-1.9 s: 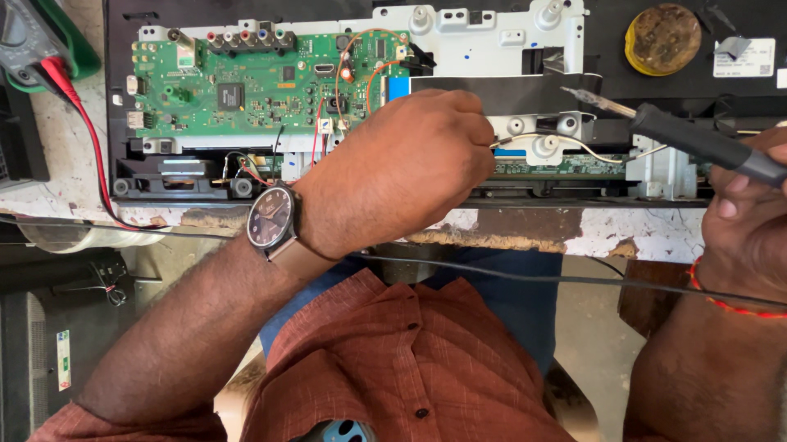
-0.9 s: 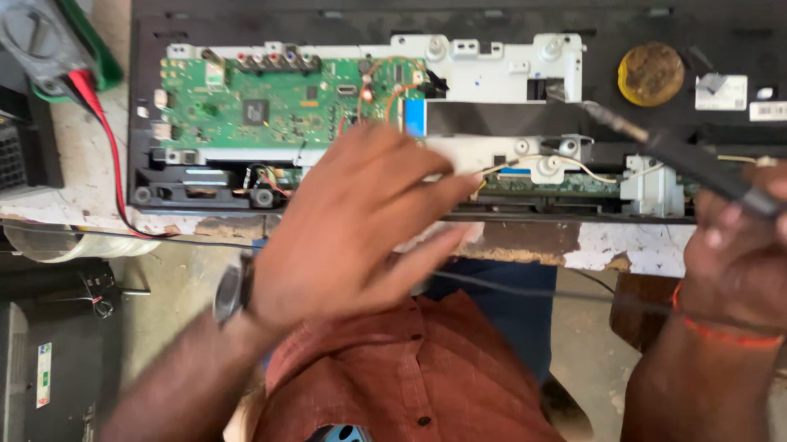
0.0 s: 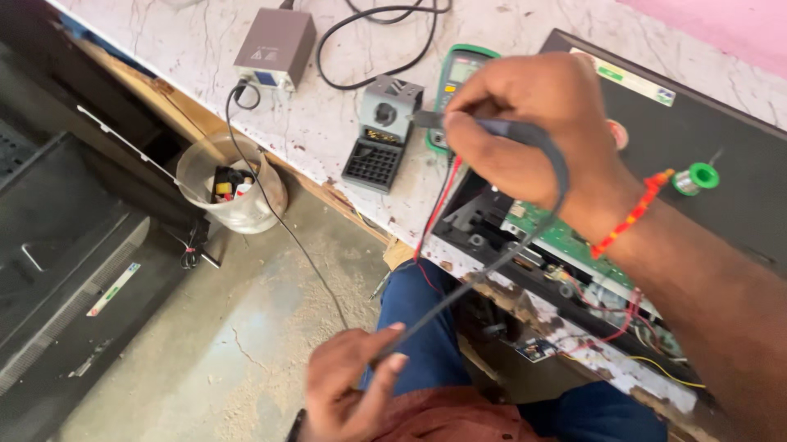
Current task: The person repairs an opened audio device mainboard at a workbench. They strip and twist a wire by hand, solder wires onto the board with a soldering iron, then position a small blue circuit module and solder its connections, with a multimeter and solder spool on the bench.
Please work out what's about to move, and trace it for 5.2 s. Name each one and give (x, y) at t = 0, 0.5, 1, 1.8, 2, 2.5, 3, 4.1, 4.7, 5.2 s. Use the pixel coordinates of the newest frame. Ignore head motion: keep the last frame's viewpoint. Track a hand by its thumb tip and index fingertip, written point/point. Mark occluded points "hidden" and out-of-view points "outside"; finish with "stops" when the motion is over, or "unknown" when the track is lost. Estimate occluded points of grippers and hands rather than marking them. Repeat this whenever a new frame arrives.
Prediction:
soldering iron: (473, 125) (383, 116) (356, 121) stops
small blue circuit module: (535, 349) (535, 349) (535, 349) (483, 391) (546, 396) outside outside (734, 218) (761, 217) (761, 217)
thin brown wire: (700, 255) (700, 255) (700, 255) (700, 255) (700, 255) hidden hidden hidden (687, 250) (685, 249)
left hand: (402, 357)/(396, 329) (316, 308)/(311, 289) (398, 336)/(389, 310) (457, 389)/(485, 356) (497, 385)/(537, 347) outside (710, 281)/(699, 253) (697, 255)/(716, 260) (663, 256)/(728, 251) (657, 256)/(692, 245)
right hand: (455, 122)/(455, 117) (362, 122)/(379, 122) (395, 175)/(389, 101) outside outside outside outside (758, 231)/outside (709, 272)/(712, 245) (712, 254)/(717, 238)

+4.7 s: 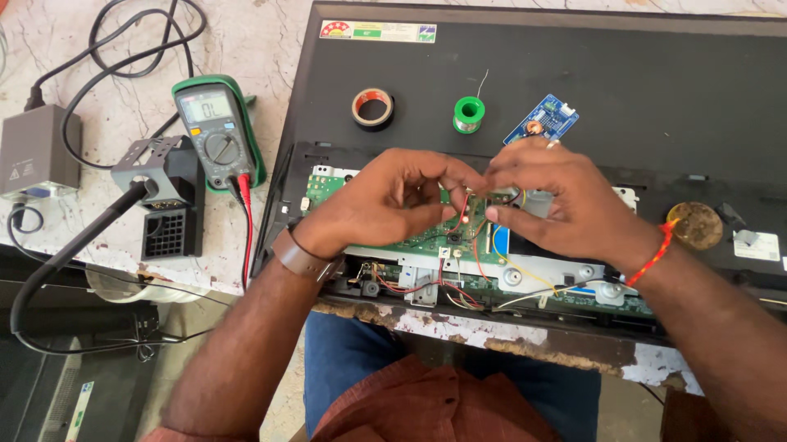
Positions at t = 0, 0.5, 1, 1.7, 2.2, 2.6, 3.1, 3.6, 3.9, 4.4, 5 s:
soldering iron: (123, 204) (123, 204) (123, 204) (123, 204) (123, 204) (123, 204) (123, 204) (124, 208) (79, 234) (595, 260) outside
thin brown wire: (473, 196) (481, 192) (499, 138) (528, 115) (537, 128) (544, 163) (515, 134) (470, 159) stops
left hand: (443, 218)/(486, 194) (444, 217)/(468, 194) (454, 197)/(461, 124) (477, 285)/(475, 279) (465, 290)/(485, 276) (495, 188)/(487, 186) (457, 133)/(441, 108) (74, 248)/(64, 244) (53, 300)/(32, 288) (428, 380)/(429, 344) (532, 101)/(487, 87)
right hand: (493, 214)/(482, 188) (497, 190)/(495, 173) (533, 163)/(528, 139) (547, 155)/(539, 125) (553, 156)/(551, 140) (560, 150)/(556, 136) (567, 137)/(571, 127) (580, 153)/(591, 143) (420, 294)/(401, 270) (485, 341)/(531, 317) outside

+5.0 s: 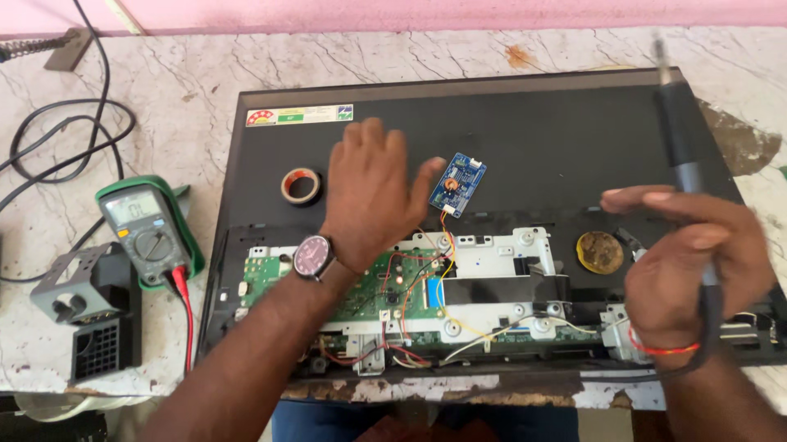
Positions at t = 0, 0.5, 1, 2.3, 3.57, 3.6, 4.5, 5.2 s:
soldering iron: (681, 141) (621, 181) (619, 178) (630, 165) (621, 164) (621, 165) (600, 172) (595, 175)
small blue circuit module: (457, 184) (466, 187) (451, 196) (476, 136) (460, 199) (462, 199) (455, 212) (437, 190)
left hand: (440, 166)/(399, 158) (459, 219)/(449, 186) (433, 214)/(452, 180) (452, 159)/(466, 149) (437, 177)/(453, 163) (437, 177)/(453, 161) (440, 226)/(438, 199) (382, 163)/(387, 115)
right hand: (705, 237)/(665, 214) (641, 252)/(614, 230) (631, 253)/(609, 230) (639, 239)/(622, 228) (636, 235)/(613, 227) (635, 234)/(613, 227) (608, 237)/(589, 224) (604, 235)/(586, 225)

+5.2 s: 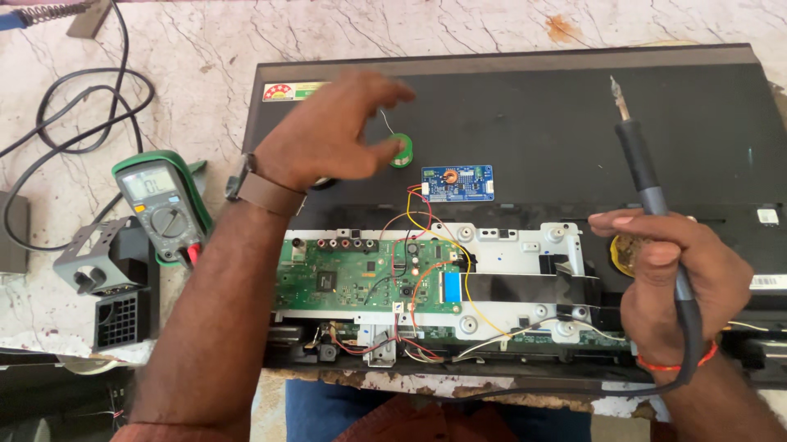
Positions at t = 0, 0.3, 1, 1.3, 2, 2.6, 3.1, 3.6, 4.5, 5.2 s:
soldering iron: (642, 169) (637, 168) (572, 105) (599, 98) (614, 147) (583, 188) (568, 193) (562, 194) stops
green solder spool: (398, 151) (395, 144) (488, 209) (478, 181) (462, 168) (450, 160) (455, 167) (461, 175) (462, 180) (466, 181)
left hand: (403, 146)/(411, 93) (408, 161)/(410, 132) (468, 225)/(516, 104) (477, 189)/(506, 124) (465, 167)/(454, 163) (468, 168)/(456, 162) (473, 177)/(459, 171) (470, 179)/(461, 171) (471, 183)/(464, 177) (473, 184)/(465, 178)
right hand: (649, 242)/(626, 226) (648, 243)/(623, 223) (545, 190)/(571, 160) (543, 178)/(579, 156) (664, 161)/(631, 148) (641, 201)/(617, 194) (625, 204)/(601, 198) (610, 197)/(594, 196) stops

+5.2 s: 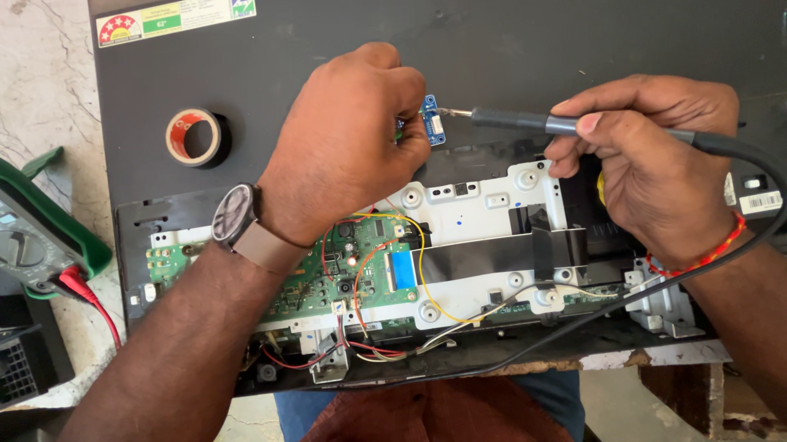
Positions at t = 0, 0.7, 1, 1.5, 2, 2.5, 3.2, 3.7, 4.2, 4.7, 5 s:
soldering iron: (529, 122) (535, 116) (531, 115) (527, 117) (524, 119) (525, 118) (536, 106) (582, 74) outside outside outside
green solder spool: (400, 126) (392, 124) (396, 120) (401, 123) hidden hidden (384, 101) (357, 89) (331, 78) (307, 69) (307, 69)
left hand: (412, 128)/(399, 121) (411, 118)/(395, 115) (413, 113)/(396, 111) (414, 120)/(401, 117) (416, 116)/(402, 116) (414, 118)/(400, 119) (417, 92)/(394, 93) (333, 60)/(328, 30) (291, 183)/(326, 169) (325, 362)/(353, 336) (329, 328)/(352, 310)
right hand: (592, 113)/(570, 118) (604, 113)/(577, 107) (600, 113)/(573, 104) (590, 112)/(567, 116) (583, 112)/(563, 117) (585, 111)/(564, 116) (612, 106)/(583, 105) (656, 93)/(638, 86) (657, 107)/(682, 58) (645, 109)/(650, 80) (679, 82)/(659, 50)

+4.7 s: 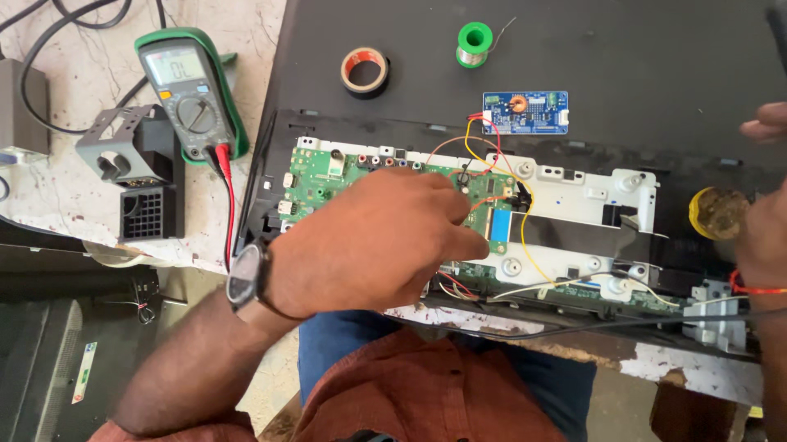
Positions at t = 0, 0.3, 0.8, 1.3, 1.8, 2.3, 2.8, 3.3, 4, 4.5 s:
soldering iron: (778, 31) (778, 60) (776, 62) (772, 65) (726, 70) (717, 74) (706, 82) (689, 88) (642, 147) (643, 145)
orange wire: (482, 203) (482, 203) (517, 174) (554, 144) (562, 92) (562, 93) (549, 102) stops
left hand: (435, 265)/(466, 251) (431, 249)/(455, 240) (442, 233)/(443, 233) (538, 158)/(543, 152) (565, 96)/(561, 97) (560, 93)/(559, 92) (548, 108)/(547, 103) (546, 109)/(540, 110) (542, 107)/(534, 113) (538, 106)/(535, 110)
right hand: (742, 162)/(758, 135) outside/(775, 110) outside/(779, 121) outside/(768, 110) (753, 127)/(721, 116) (744, 130)/(714, 118) (732, 138)/(705, 130) (720, 132)/(708, 124) (690, 153)/(683, 152) (692, 147)/(682, 146)

